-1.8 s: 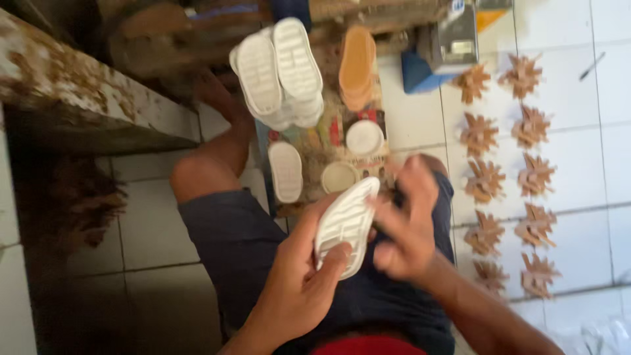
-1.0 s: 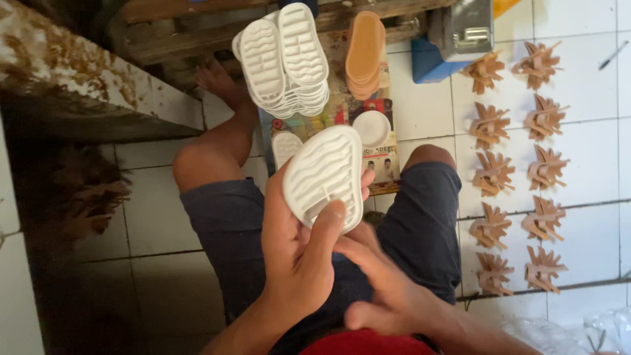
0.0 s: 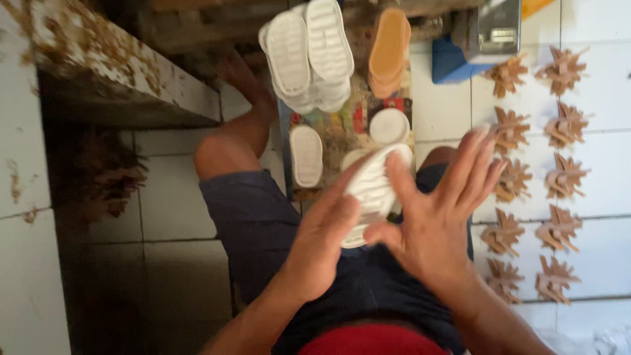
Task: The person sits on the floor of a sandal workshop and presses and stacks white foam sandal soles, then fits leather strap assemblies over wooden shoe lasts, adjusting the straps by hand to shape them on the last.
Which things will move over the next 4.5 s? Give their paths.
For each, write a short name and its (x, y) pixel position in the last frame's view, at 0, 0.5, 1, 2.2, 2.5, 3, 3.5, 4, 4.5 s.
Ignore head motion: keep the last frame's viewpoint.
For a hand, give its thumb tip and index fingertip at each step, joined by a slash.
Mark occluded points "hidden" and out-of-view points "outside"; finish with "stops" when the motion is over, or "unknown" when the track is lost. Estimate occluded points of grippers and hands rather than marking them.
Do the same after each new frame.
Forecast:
white foam sandal sole: (375, 193) (330, 175) (357, 218) (317, 96) (296, 2) stops
white foam sandal sole: (307, 156) (307, 156) (307, 156) (307, 156) (307, 156) (281, 113) (309, 148) (359, 234) (358, 193)
left hand: (345, 189)/(365, 150) (301, 180)/(324, 139) (325, 234)/(341, 187) (266, 87)/(276, 66) outside (300, 122)/(286, 103) (311, 146)/(312, 130) (356, 246)/(357, 190) (362, 211)/(346, 155)
right hand: (342, 242)/(373, 162) (329, 285)/(338, 219) (364, 269)/(379, 188) (377, 93)/(381, 60) outside (359, 154)/(362, 120) (359, 187)/(360, 165) (395, 273)/(385, 208) (369, 274)/(370, 214)

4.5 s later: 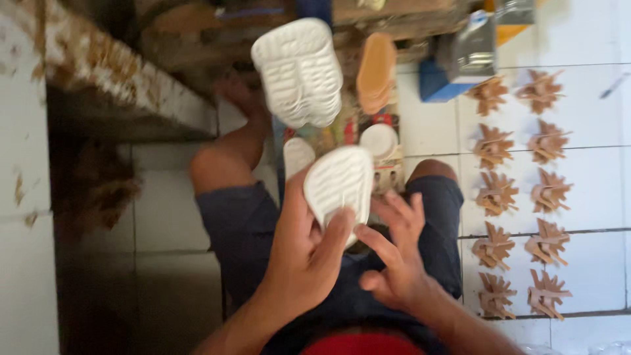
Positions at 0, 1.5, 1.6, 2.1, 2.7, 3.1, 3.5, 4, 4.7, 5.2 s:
white foam sandal sole: (340, 193) (344, 227) (350, 240) (357, 212) (305, 180) (346, 181) (335, 192) (334, 187) (348, 218) (340, 204)
left hand: (348, 215)/(333, 164) (343, 245)/(347, 201) (348, 253)/(355, 205) (358, 232)/(354, 186) (328, 203)/(294, 160) (308, 207)/(332, 160) (310, 182)/(336, 145) (308, 183)/(325, 148) (326, 228)/(335, 185) (309, 179)/(329, 162)
right hand: (356, 278)/(357, 221) (407, 279)/(396, 222) (392, 272)/(382, 203) (389, 312)/(378, 239) (335, 279)/(336, 214) (346, 275)/(337, 220) (328, 284)/(327, 214) (323, 276)/(322, 208) (355, 261)/(374, 189) (402, 187)/(390, 145)

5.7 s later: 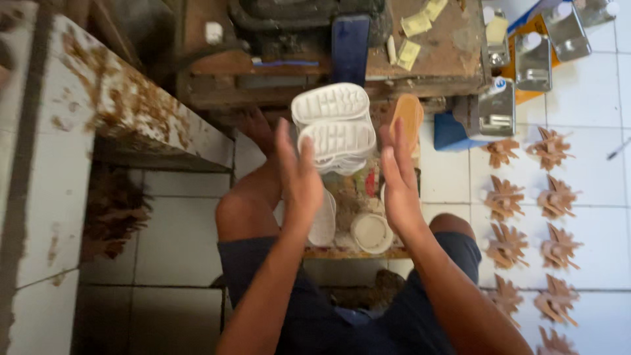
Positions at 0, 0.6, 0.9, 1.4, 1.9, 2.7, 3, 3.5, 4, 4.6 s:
white foam sandal sole: (323, 218) (332, 221) (334, 258) (392, 329) (428, 304) (318, 286) (383, 334) (418, 346) outside (427, 321)
left hand: (304, 143)/(286, 124) (332, 215)/(324, 191) (333, 246)/(339, 232) (394, 341)/(396, 287) (424, 320)/(411, 281) (316, 278)/(319, 246) (378, 351)/(385, 291) outside/(427, 299) outside/(445, 333) outside/(427, 274)
right hand: (390, 154)/(401, 125) (371, 254)/(373, 232) (382, 268)/(390, 258) outside/(413, 343) (426, 354)/(429, 289) (380, 268)/(384, 249) outside/(423, 307) outside/(438, 344) outside/(447, 352) outside/(401, 329)

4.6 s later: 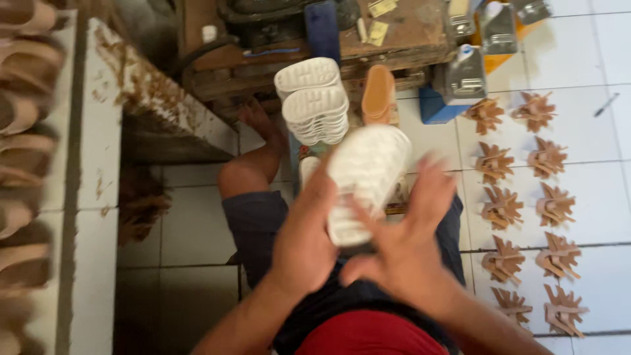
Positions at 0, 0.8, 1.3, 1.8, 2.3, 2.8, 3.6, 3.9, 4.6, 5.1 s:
white foam sandal sole: (365, 183) (355, 200) (320, 199) (321, 120) (299, 93) stops
white foam sandal sole: (309, 170) (309, 170) (309, 170) (309, 170) (316, 173) (310, 188) (361, 202) (366, 178) (334, 207) (365, 208)
left hand: (329, 182)/(358, 146) (323, 196)/(340, 155) (290, 189)/(318, 167) (309, 153)/(304, 138) (314, 174)/(305, 153) (302, 183)/(311, 170) (364, 215)/(361, 181) (347, 194)/(343, 164) (335, 222)/(328, 186) (361, 222)/(358, 189)
right hand: (341, 274)/(350, 197) (350, 273)/(366, 201) (328, 287)/(328, 227) (317, 148)/(361, 99) (310, 157)/(335, 115) (361, 205)/(363, 184) (381, 238)/(378, 189) (357, 255)/(349, 222) (379, 223)/(379, 206) (388, 240)/(385, 196)

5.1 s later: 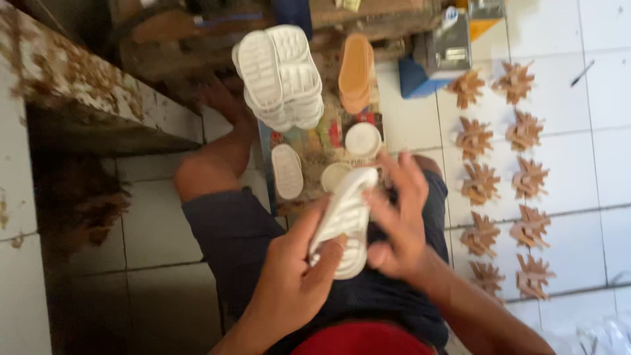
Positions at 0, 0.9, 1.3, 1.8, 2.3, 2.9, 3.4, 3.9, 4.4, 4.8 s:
white foam sandal sole: (345, 222) (290, 194) (320, 198) (319, 193) (337, 206) (326, 168) (299, 57) stops
white foam sandal sole: (287, 171) (287, 171) (287, 171) (287, 171) (287, 171) (287, 171) (284, 157) (285, 171) (331, 229) (344, 214)
left hand: (340, 238)/(336, 195) (309, 208)/(280, 171) (290, 195)/(322, 158) (308, 185)/(326, 145) (313, 216)/(319, 171) (300, 180)/(305, 141) (294, 168)/(272, 138) (279, 163)/(289, 155) (327, 242)/(330, 206) (340, 233)/(340, 196)
right hand: (373, 259)/(367, 199) (354, 279)/(327, 224) (320, 279)/(320, 207) (323, 259)/(324, 189) (340, 264)/(355, 192) (325, 221)/(366, 161) (292, 102)/(326, 48) (337, 198)/(337, 173) (374, 266)/(364, 207) (371, 258)/(365, 193)

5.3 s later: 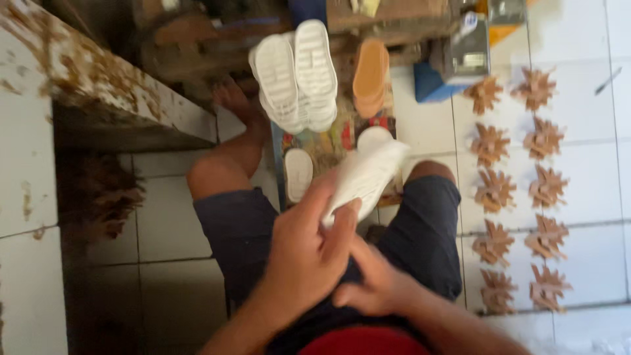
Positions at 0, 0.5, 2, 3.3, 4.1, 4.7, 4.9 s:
white foam sandal sole: (364, 184) (271, 208) (335, 184) (330, 198) (310, 205) (291, 58) (284, 38)
left hand: (350, 213)/(345, 180) (272, 194)/(269, 171) (346, 214)/(322, 164) (296, 203)/(311, 159) (284, 200)/(314, 184) (245, 35)/(241, 26) outside
right hand: (339, 295)/(329, 230) (353, 208)/(353, 186) (343, 309)/(346, 238) (329, 284)/(344, 217) (323, 310)/(312, 243) (332, 37)/(344, 16) (303, 6)/outside

